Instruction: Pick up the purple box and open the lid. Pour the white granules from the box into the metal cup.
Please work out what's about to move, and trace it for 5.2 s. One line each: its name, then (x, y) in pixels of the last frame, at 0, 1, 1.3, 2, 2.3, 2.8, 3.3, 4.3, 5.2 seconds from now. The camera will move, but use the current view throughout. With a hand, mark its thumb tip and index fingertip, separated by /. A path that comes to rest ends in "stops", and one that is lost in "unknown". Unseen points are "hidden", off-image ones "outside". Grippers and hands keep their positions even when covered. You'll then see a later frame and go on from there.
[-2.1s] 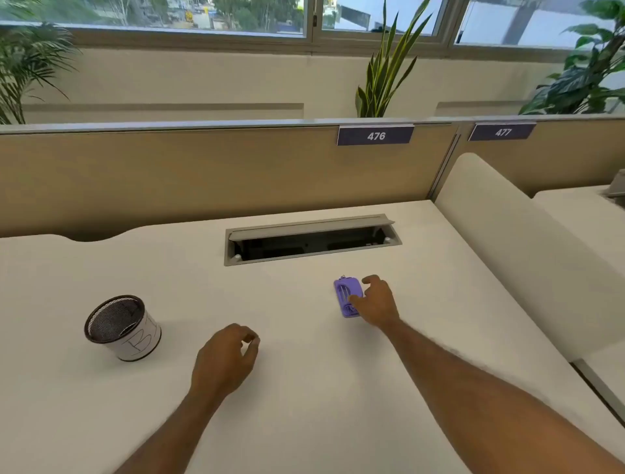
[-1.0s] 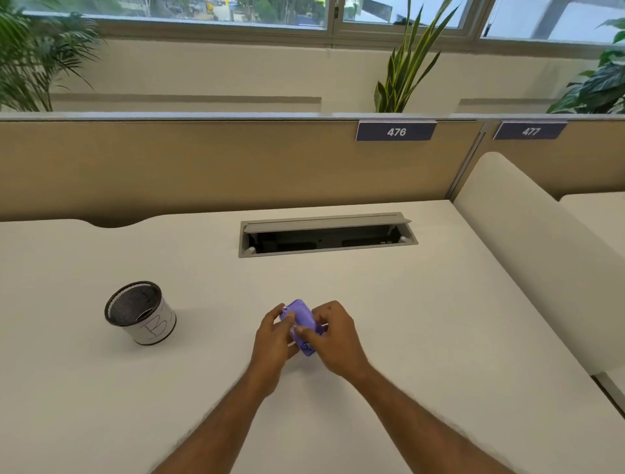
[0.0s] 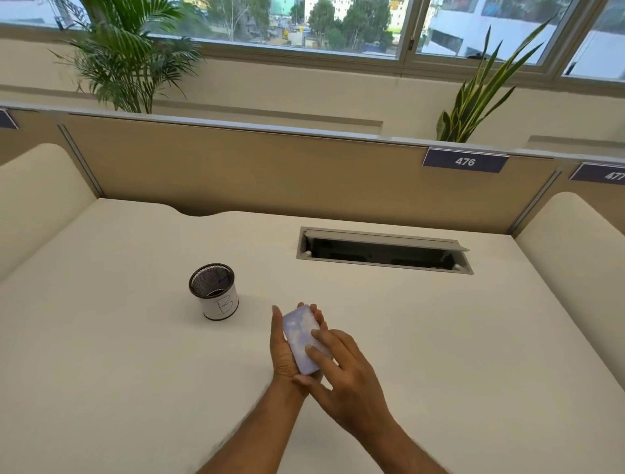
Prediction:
purple plastic box (hole punch): (304, 341) (295, 330) (296, 330) (298, 326) (294, 327) (293, 327) (292, 331) (297, 342) (223, 312)
translucent plastic lid: (305, 338) (296, 327) (295, 327) (298, 323) (293, 324) (292, 324) (291, 328) (310, 319) (320, 335)
left hand: (283, 307)/(312, 306) (265, 300)/(299, 299) (265, 306)/(302, 306) (275, 304)/(300, 300) (268, 309)/(297, 303) (263, 314)/(298, 309) (277, 317)/(305, 312) (272, 318)/(296, 313) (188, 295)/(217, 284)
right hand: (298, 371)/(309, 349) (293, 356)/(302, 340) (300, 350)/(308, 342) (293, 341)/(302, 322) (293, 342)/(301, 328) (293, 351)/(301, 328) (281, 336)/(294, 310) (311, 297)/(301, 305) (309, 344)/(318, 323)

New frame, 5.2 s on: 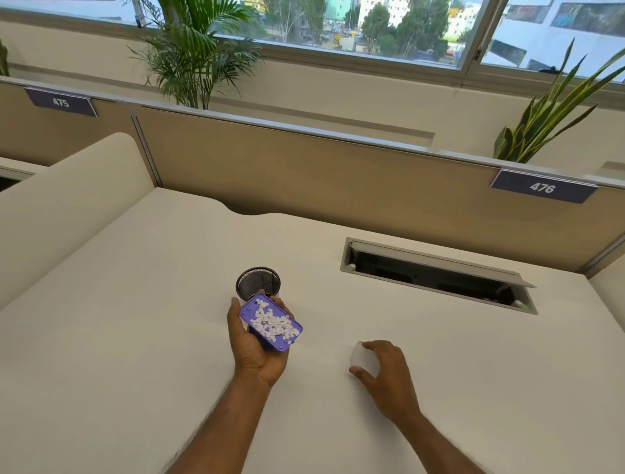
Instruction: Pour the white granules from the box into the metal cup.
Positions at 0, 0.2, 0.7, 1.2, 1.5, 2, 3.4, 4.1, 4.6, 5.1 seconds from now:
purple plastic box (hole punch): (270, 323) (256, 303) (237, 278) (231, 258) (231, 255) (235, 258) (240, 259) (245, 257) (252, 256) (255, 258)
left hand: (239, 300)/(267, 293) (224, 283)/(251, 276) (209, 260)/(232, 255) (207, 237)/(230, 235) (210, 235)/(232, 234) (216, 237)/(236, 237) (226, 233)/(243, 234) (237, 232)/(248, 234) (249, 230)/(256, 230) (269, 234)/(271, 232)
right hand: (351, 368)/(362, 346) (354, 358)/(362, 336) (401, 317)/(388, 306) (259, 258)/(255, 248) (238, 254)/(237, 243) (255, 262)/(257, 258) (258, 268)/(256, 262) (250, 273)/(249, 271) (266, 278)/(254, 275) (267, 283)/(249, 274)

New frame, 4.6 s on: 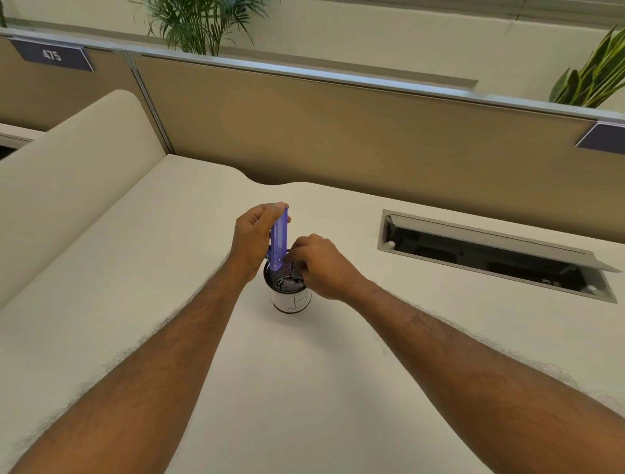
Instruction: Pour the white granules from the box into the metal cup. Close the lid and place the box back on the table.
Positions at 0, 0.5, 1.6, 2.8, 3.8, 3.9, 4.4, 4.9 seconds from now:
purple plastic box (hole punch): (279, 238) (284, 242) (303, 240) (273, 239) (347, 357) (351, 371) (370, 388) (374, 392)
translucent plastic lid: (409, 345) (409, 345) (409, 345) (409, 345) (425, 355) (414, 361) (381, 396) (384, 397)
left hand: (275, 208)/(283, 206) (299, 212)/(302, 210) (321, 236)/(323, 228) (245, 205)/(277, 207) (311, 314)/(349, 318) (316, 326)/(354, 331) (344, 350)/(382, 358) (346, 355)/(383, 360)
right hand: (298, 265)/(283, 260) (298, 271)/(277, 261) (309, 268)/(295, 262) (353, 274)/(350, 270) (417, 367)/(427, 350) (406, 374)/(417, 358) (368, 410)/(380, 379) (371, 414)/(381, 380)

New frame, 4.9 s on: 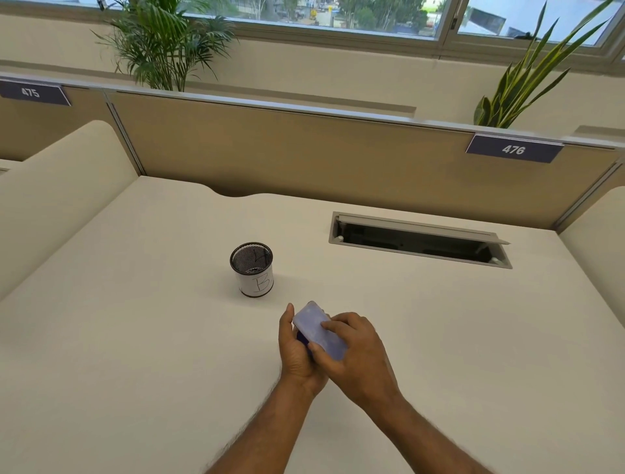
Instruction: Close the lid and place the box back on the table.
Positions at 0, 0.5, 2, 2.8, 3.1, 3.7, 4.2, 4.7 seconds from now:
purple plastic box (hole punch): (317, 333) (316, 332) (316, 326) (349, 328) (351, 319) (402, 335) (434, 323) (458, 312)
left hand: (294, 306)/(324, 312) (293, 306)/(325, 304) (295, 297)/(317, 296) (327, 311)/(332, 309) (328, 309)/(334, 313) (384, 331)/(394, 334) (414, 319)/(417, 324) (368, 296)/(369, 298)
right hand: (312, 342)/(321, 321) (311, 342)/(318, 324) (333, 335)/(333, 326) (364, 318)/(362, 321) (377, 313)/(368, 309) (410, 347)/(403, 346) (444, 339)/(439, 336) (478, 323)/(467, 327)

